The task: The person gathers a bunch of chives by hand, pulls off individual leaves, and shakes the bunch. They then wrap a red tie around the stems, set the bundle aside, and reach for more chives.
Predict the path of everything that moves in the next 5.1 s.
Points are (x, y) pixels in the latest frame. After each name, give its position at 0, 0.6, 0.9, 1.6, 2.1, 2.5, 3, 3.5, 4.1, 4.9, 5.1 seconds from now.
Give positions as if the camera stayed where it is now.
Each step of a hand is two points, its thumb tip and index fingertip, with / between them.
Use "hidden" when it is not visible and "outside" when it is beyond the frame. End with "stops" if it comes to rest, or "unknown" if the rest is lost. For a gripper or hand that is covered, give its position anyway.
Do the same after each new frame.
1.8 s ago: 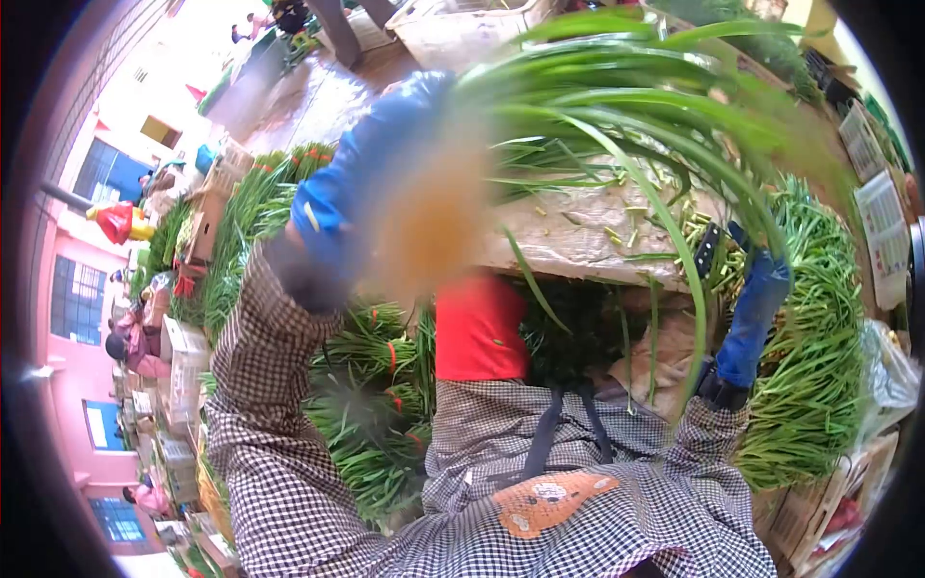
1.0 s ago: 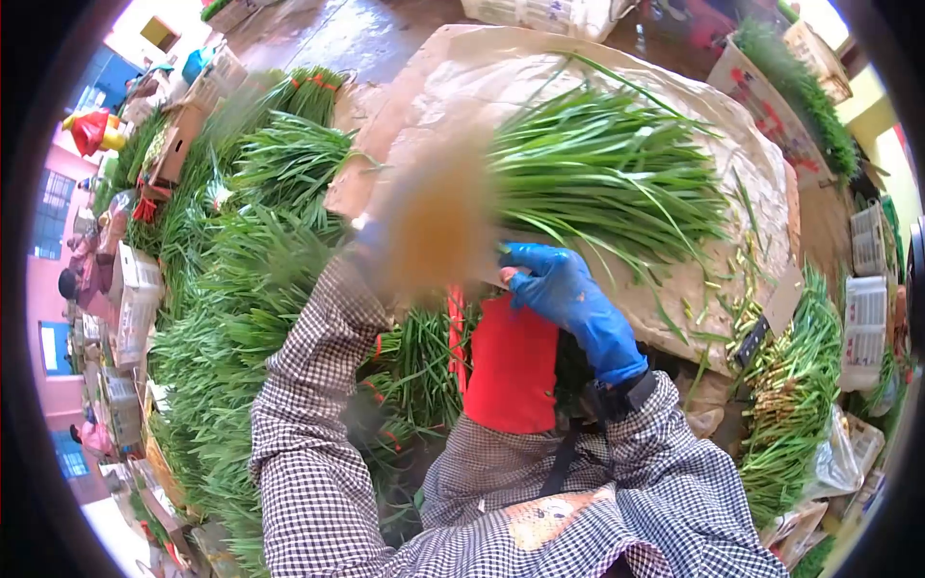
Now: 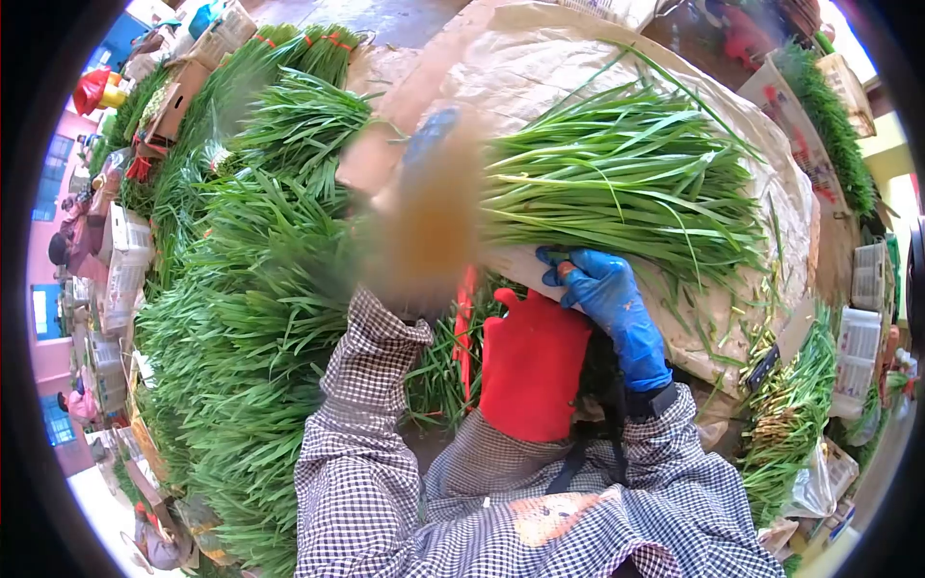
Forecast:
bunch of green chives: (593, 185) (599, 181) (644, 186) (663, 196) (649, 197) (639, 161) (635, 141) (598, 157) stops
left hand: (453, 151)/(457, 127) (456, 201)/(462, 190) (452, 140)/(454, 121) (580, 266)/(557, 149) (537, 234)/(547, 143) (541, 211)/(526, 129) (543, 226)/(529, 119) (463, 339)/(458, 336) (466, 298)/(461, 294) (450, 330)/(445, 325) (464, 360)/(465, 347)
right hand: (561, 265)/(550, 258) (563, 261)/(550, 255) (565, 262)/(554, 260) (577, 260)/(562, 253) (580, 263)/(567, 252) (690, 273)/(679, 247) (701, 333)/(694, 308) (665, 366)/(659, 381) (630, 347)/(625, 355) (623, 350)/(620, 359) (593, 373)/(596, 356)

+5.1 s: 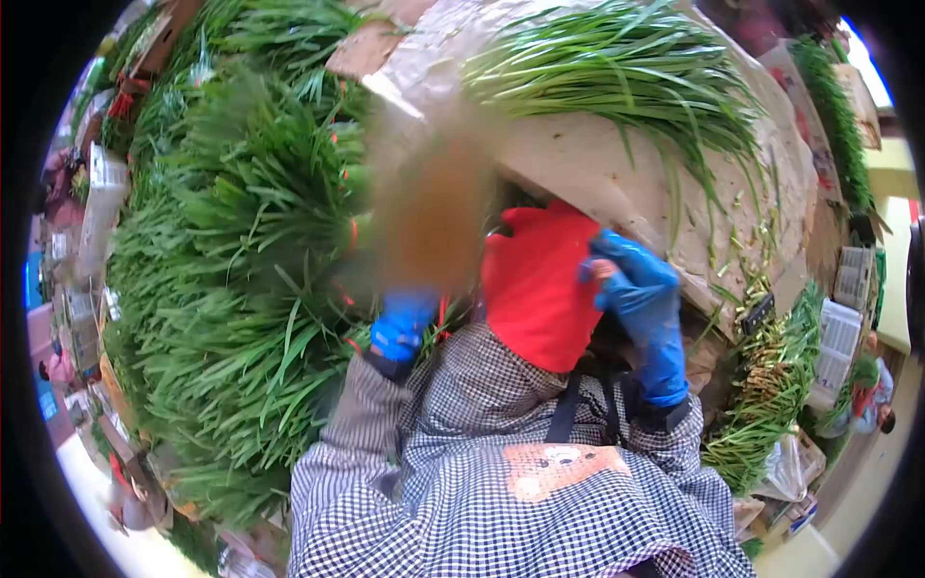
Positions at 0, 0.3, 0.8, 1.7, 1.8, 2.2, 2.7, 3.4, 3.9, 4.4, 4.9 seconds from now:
bunch of green chives: (600, 69) (600, 69) (600, 69) (613, 77) (616, 82) (613, 81) (615, 81) (617, 80) (618, 77) (615, 74) (624, 77)
red tie strip: (442, 309) (552, 294) (633, 290) (612, 134) (613, 133) (610, 134) (613, 136) (618, 139) (616, 147) (618, 151) (639, 157)
left hand: (441, 260)/(443, 246) (508, 337)/(524, 324) (606, 337)/(615, 319) (531, 101)/(522, 39) (487, 110)/(493, 55) (451, 70)/(451, 67) (415, 109)/(415, 101) (417, 66)/(425, 56) (516, 82)/(520, 43) (494, 79)/(483, 49) (459, 37)/(436, 35)
right hand: (593, 262)/(596, 246) (560, 297)/(562, 266) (625, 296)/(608, 269) (589, 62)/(579, 47) (590, 65)/(580, 50) (591, 71)/(582, 54) unknown

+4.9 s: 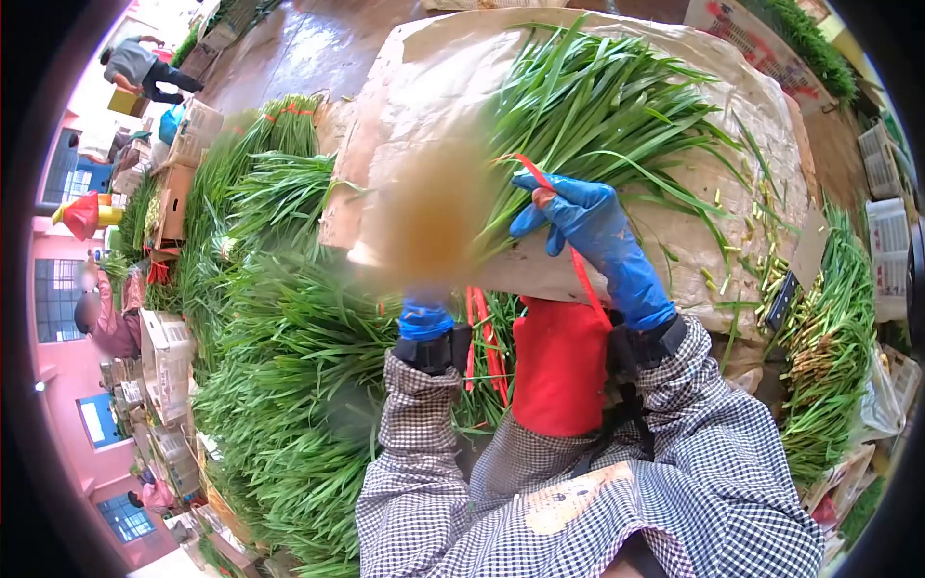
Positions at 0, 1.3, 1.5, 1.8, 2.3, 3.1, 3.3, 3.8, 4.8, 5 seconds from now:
bunch of green chives: (564, 130) (606, 133) (610, 128) (602, 128) (575, 117) (523, 86) (542, 96) (609, 153) (643, 163) (646, 161)
red tie strip: (572, 251) (649, 332) (647, 331) (641, 324) (638, 304) (606, 272) (605, 262) (573, 255) (552, 250) (546, 249)
left hand: (391, 205)/(381, 197) (537, 238)/(490, 121) (535, 234)/(490, 125) (524, 225)/(488, 127) (505, 194)/(500, 167) (488, 175)/(499, 159) (510, 196)/(512, 167) (550, 228)/(532, 151) (519, 190)/(554, 105) (516, 198)/(549, 99)
right hand: (539, 193)/(521, 181) (659, 338)/(646, 314) (657, 335)/(645, 311) (646, 325)/(635, 302) (643, 303)/(631, 283) (579, 236)/(571, 240) (567, 211)/(559, 208) (556, 225)/(554, 205) (563, 293)/(553, 266) (555, 303)/(546, 285)

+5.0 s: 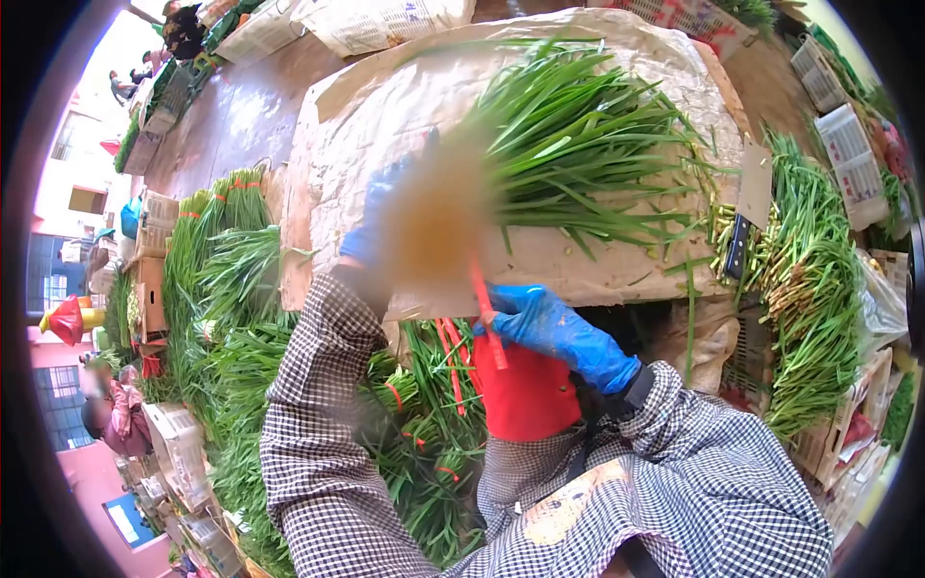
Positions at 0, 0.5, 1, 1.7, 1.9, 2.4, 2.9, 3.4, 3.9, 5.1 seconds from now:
bunch of green chives: (546, 156) (555, 152) (523, 154) (495, 166) (497, 163) (488, 163) (487, 166) (483, 169) (485, 166) (495, 163)
left hand: (433, 227)/(436, 128) (469, 221)/(461, 136) (434, 220)/(422, 199) (337, 242)/(337, 230) (296, 297)/(300, 284) (357, 249)/(354, 242) (369, 237)/(372, 228) (349, 242)/(350, 233) (372, 238)/(362, 217) (385, 203)/(385, 190)
right hand: (490, 316)/(481, 301) (607, 179)/(602, 168) (547, 160)/(543, 124) (532, 180)/(520, 156) (525, 182)/(516, 159) (541, 192)/(520, 165) (545, 190)/(521, 164) (544, 190)/(517, 164) (543, 190)/(521, 164) (577, 169)/(560, 138)

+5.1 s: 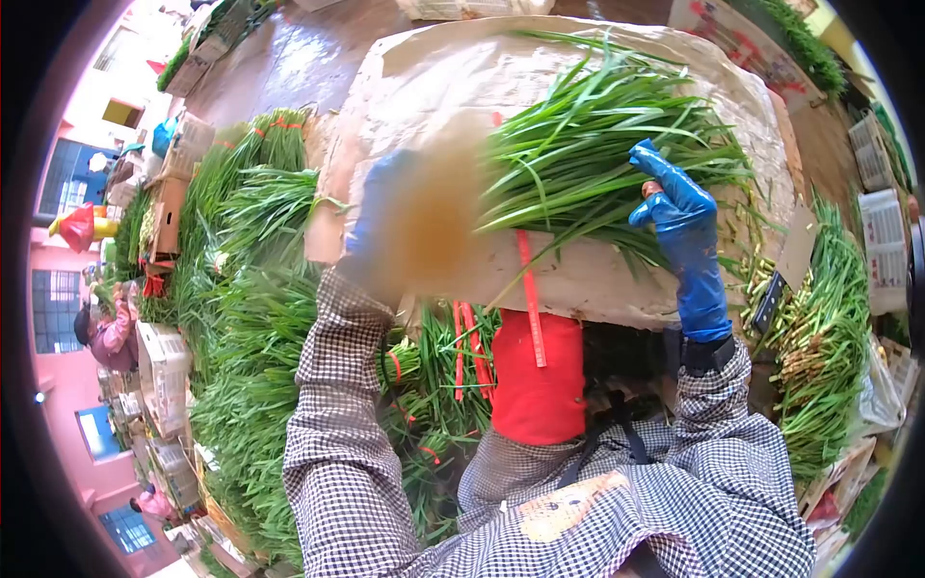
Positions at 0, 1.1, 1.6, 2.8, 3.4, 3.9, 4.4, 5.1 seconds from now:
bunch of green chives: (571, 162) (623, 168) (599, 166) (599, 158) (613, 157) (608, 153) stops
left hand: (445, 174)/(448, 161) (551, 230)/(523, 135) (543, 186)/(517, 122) (550, 185)/(517, 119) (550, 185)/(520, 119) (547, 186)/(519, 122) (550, 194)/(521, 126) (652, 149)/(642, 127)
right hand: (649, 190)/(640, 154) (706, 180)/(706, 159) (666, 157)/(670, 133) (656, 153)/(656, 142) (679, 171)/(676, 164) (636, 156)/(653, 171) (632, 147)/(650, 155) (660, 154)/(658, 129)

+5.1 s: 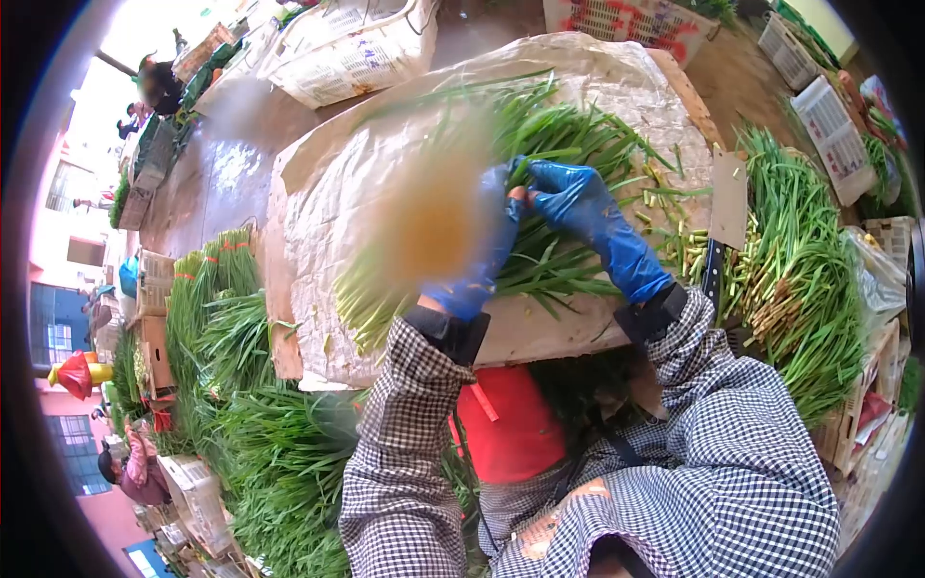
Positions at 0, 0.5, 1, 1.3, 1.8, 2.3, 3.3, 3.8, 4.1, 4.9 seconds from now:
bunch of green chives: (484, 202) (492, 201) (501, 198) (514, 227) (501, 212) (494, 214) (509, 212) stops
left hand: (514, 192)/(498, 174) (516, 203)/(510, 202) (523, 217)/(517, 184) (504, 286)/(517, 270) (486, 301)/(496, 246) (478, 297)/(479, 262) (520, 309)/(530, 271) (769, 369)/(793, 339) (757, 424)/(772, 406) (764, 436)/(782, 406)
right hand: (525, 192)/(517, 166) (529, 194)/(530, 190) (627, 347)/(635, 345) (626, 416)/(638, 413) (594, 368)/(585, 347) (576, 316)/(589, 305) (602, 420)/(611, 411) (747, 445)/(743, 451) (773, 472)/(757, 477) (785, 437)/(771, 438)

